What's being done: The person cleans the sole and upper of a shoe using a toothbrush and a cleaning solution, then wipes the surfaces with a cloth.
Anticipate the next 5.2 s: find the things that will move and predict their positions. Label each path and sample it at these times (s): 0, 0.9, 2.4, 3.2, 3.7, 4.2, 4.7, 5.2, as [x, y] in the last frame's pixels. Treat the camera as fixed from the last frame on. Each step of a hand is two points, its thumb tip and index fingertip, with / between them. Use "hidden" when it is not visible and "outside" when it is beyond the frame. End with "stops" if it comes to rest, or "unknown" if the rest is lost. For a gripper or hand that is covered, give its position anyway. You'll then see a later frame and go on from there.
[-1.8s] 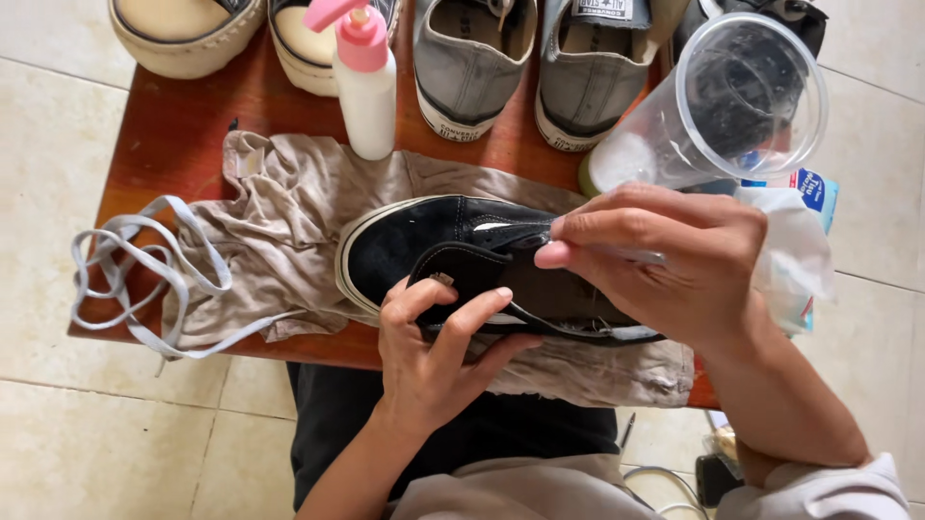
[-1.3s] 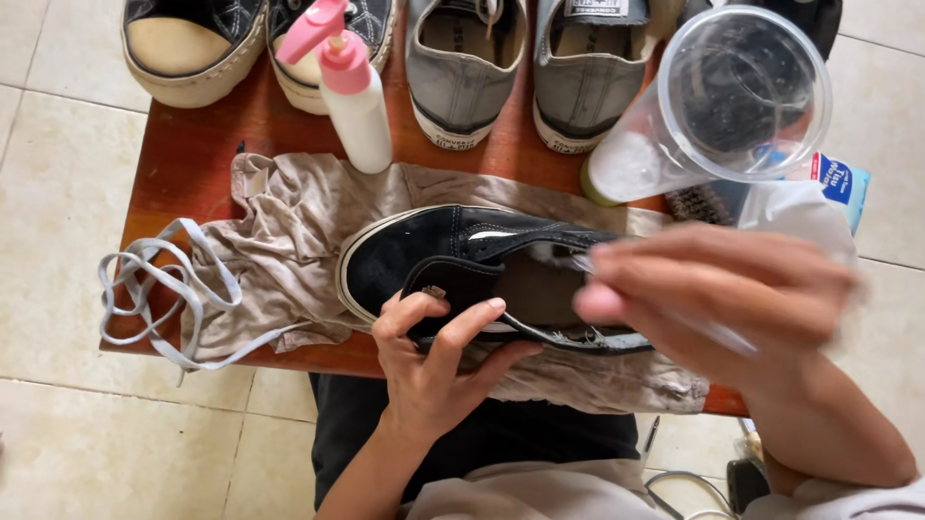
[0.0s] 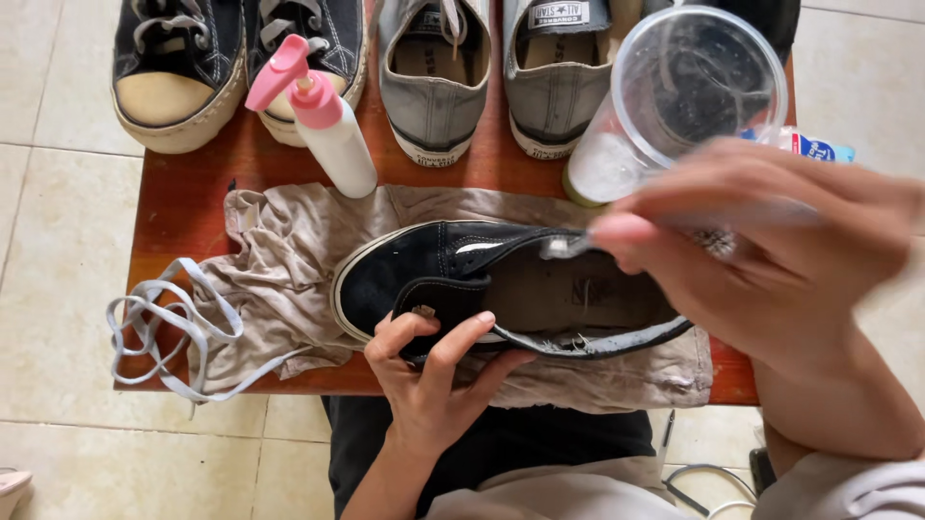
clear plastic toothbrush: [679, 224] [629, 267] [643, 290] [635, 278] [588, 280] [590, 321] [617, 337] [635, 274]
right hand: [587, 224]/[620, 216] [544, 262]/[582, 251] [548, 261]/[587, 260] [535, 266]/[567, 253] [536, 289]/[563, 269] [537, 339]/[555, 300] [544, 349]/[553, 304] [555, 284]/[574, 252]

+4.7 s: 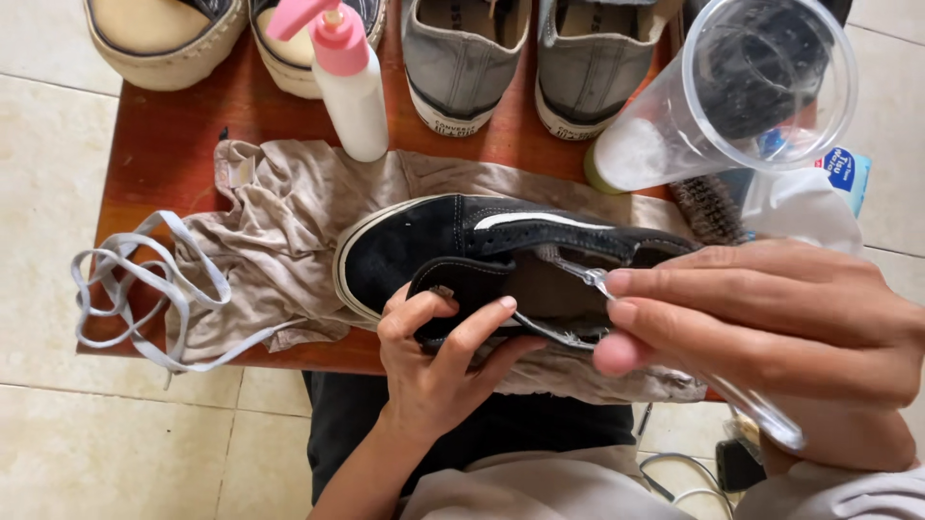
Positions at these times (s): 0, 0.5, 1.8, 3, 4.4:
black sneaker with white side stripe, unlaced: [515, 270] [516, 272] [533, 277] [534, 274] [546, 267]
clear plastic toothbrush: [668, 344] [689, 277] [767, 285] [815, 283] [749, 301]
right hand: [581, 351]/[598, 303] [596, 281]/[623, 248] [696, 273]/[739, 261] [913, 246]/[881, 262] [826, 287]/[782, 290]

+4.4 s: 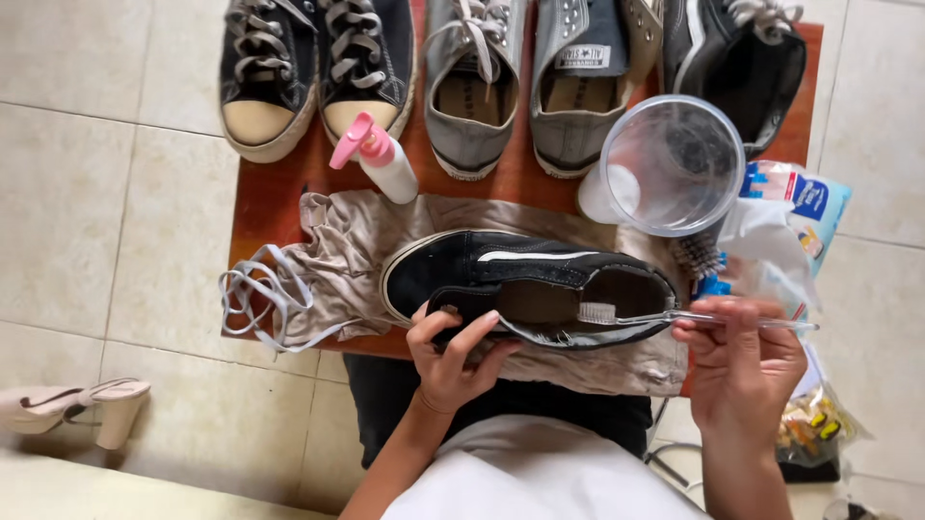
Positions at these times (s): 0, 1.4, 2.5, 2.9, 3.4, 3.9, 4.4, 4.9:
black sneaker with white side stripe, unlaced: [529, 289] [518, 314] [532, 328] [539, 328] [536, 352] [539, 323] [537, 329] [539, 320]
clear plastic toothbrush: [694, 318] [681, 340] [662, 422] [648, 421] [690, 427] [707, 459] [776, 391] [678, 410]
left hand: [516, 341]/[492, 318] [405, 309]/[376, 270] [420, 319]/[389, 283] [418, 320]/[390, 283] [421, 327]/[393, 291] [426, 286]/[405, 255] stops
right hand: [750, 311]/[723, 310] [690, 337]/[686, 321] [713, 380]/[691, 385] [672, 389]/[680, 378] [708, 376]/[680, 386] [768, 410]/[727, 419] [810, 437]/[807, 433] [654, 446]/[665, 427]

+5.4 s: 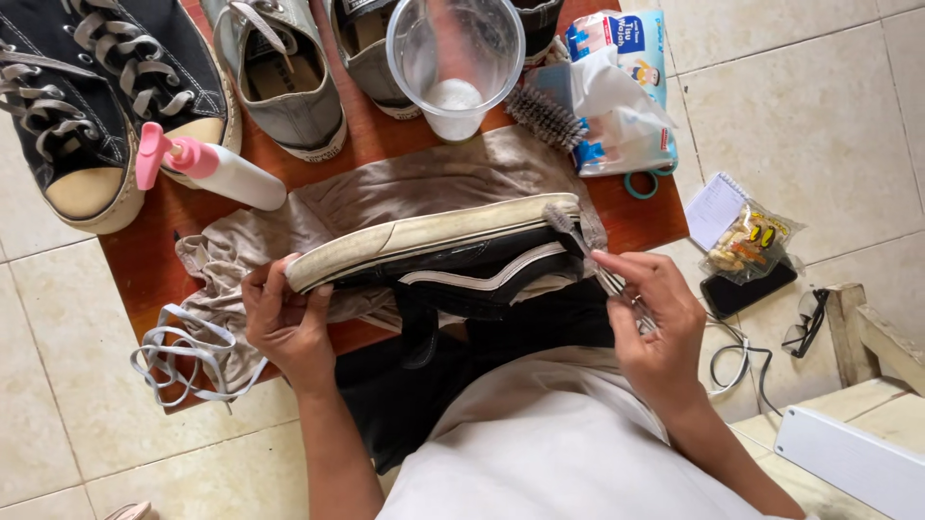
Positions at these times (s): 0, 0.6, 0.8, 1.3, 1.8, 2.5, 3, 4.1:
clear plastic toothbrush: [604, 274] [592, 261] [605, 254] [511, 272] [609, 246] [610, 245] [511, 165] [448, 38]
small bristled scrub brush: [546, 116] [546, 116] [546, 116] [546, 116] [546, 116] [546, 116] [546, 116] [565, 125]
left hand: [327, 279]/[286, 258] [330, 283]/[289, 261] [334, 286]/[293, 266] [328, 286]/[292, 265] [332, 289]/[291, 268] [338, 292]/[297, 268] [328, 289]/[295, 264] [395, 284]/[332, 239]
right hand: [614, 285]/[601, 252] [594, 264]/[587, 243] [600, 255]/[593, 232] [520, 282]/[490, 252] [585, 260]/[581, 228] [603, 244]/[591, 225] [504, 158]/[518, 149] [564, 142]/[561, 88]

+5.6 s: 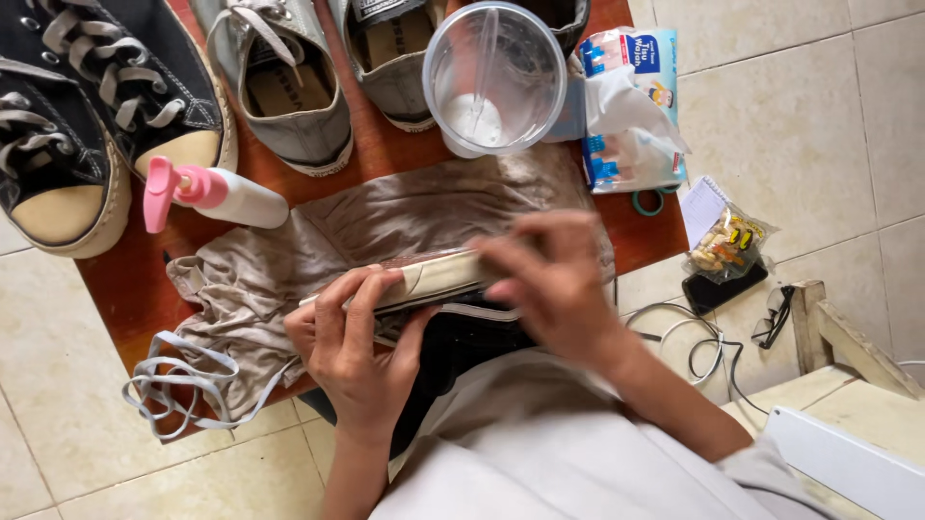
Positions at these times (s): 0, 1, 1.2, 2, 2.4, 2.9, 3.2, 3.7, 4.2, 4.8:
black sneaker with white side stripe, unlaced: [451, 289] [451, 290] [447, 291] [454, 289] [448, 293] [444, 296] [440, 286] [438, 304] [458, 291] [457, 287]
small bristled scrub brush: [509, 264] [532, 252] [509, 258] [546, 244] [547, 251] [513, 256] [457, 299] [461, 281] [490, 278] [466, 274]
left hand: [428, 295]/[391, 277] [427, 295]/[392, 276] [424, 300]/[391, 279] [422, 294]/[390, 274] [422, 296]/[388, 276] [430, 313]/[392, 281] [433, 312]/[392, 278] [448, 318]/[402, 267] [484, 308]/[474, 255] [538, 285]/[499, 237]
right hand: [511, 280]/[489, 236] [527, 277]/[506, 231] [506, 286]/[482, 243] [538, 268]/[520, 223] [530, 274]/[509, 230] [494, 285]/[472, 240] [450, 329]/[427, 286] [448, 311]/[428, 256] [497, 303]/[486, 245] [521, 279]/[529, 204]

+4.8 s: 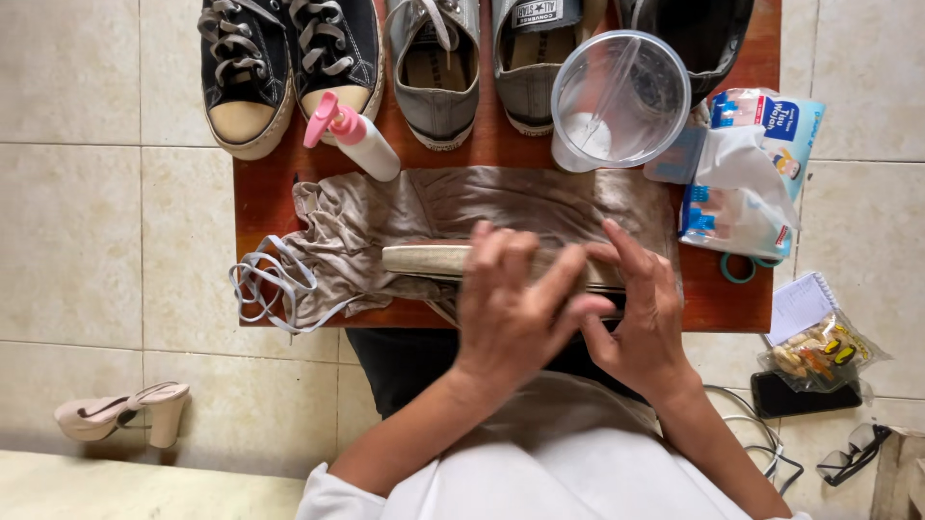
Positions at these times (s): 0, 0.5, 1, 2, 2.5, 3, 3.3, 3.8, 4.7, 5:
black sneaker with white side stripe, unlaced: [520, 277] [521, 276] [516, 279] [509, 281] [508, 286] [502, 283] [499, 277] [497, 276] [495, 286] [492, 284]
small bristled scrub brush: [532, 269] [498, 271] [472, 263] [423, 265] [414, 266] [386, 268] [485, 273] [477, 274] [380, 274] [364, 275]
left hand: [596, 298]/[574, 243] [561, 285]/[535, 254] [522, 265]/[500, 240] [478, 255]/[459, 224] [469, 254]/[455, 228] [423, 246]/[418, 224] [526, 271]/[513, 246] [523, 275]/[508, 249] [402, 259]/[409, 231] [364, 259]/[383, 235]
right hand: [582, 291]/[613, 222] [581, 284]/[597, 229] [575, 284]/[591, 230] [550, 293]/[564, 249] [553, 291]/[565, 250] [549, 291]/[565, 251] [551, 288]/[565, 251] [550, 288]/[563, 252] [547, 291]/[560, 254] [541, 292]/[559, 254]

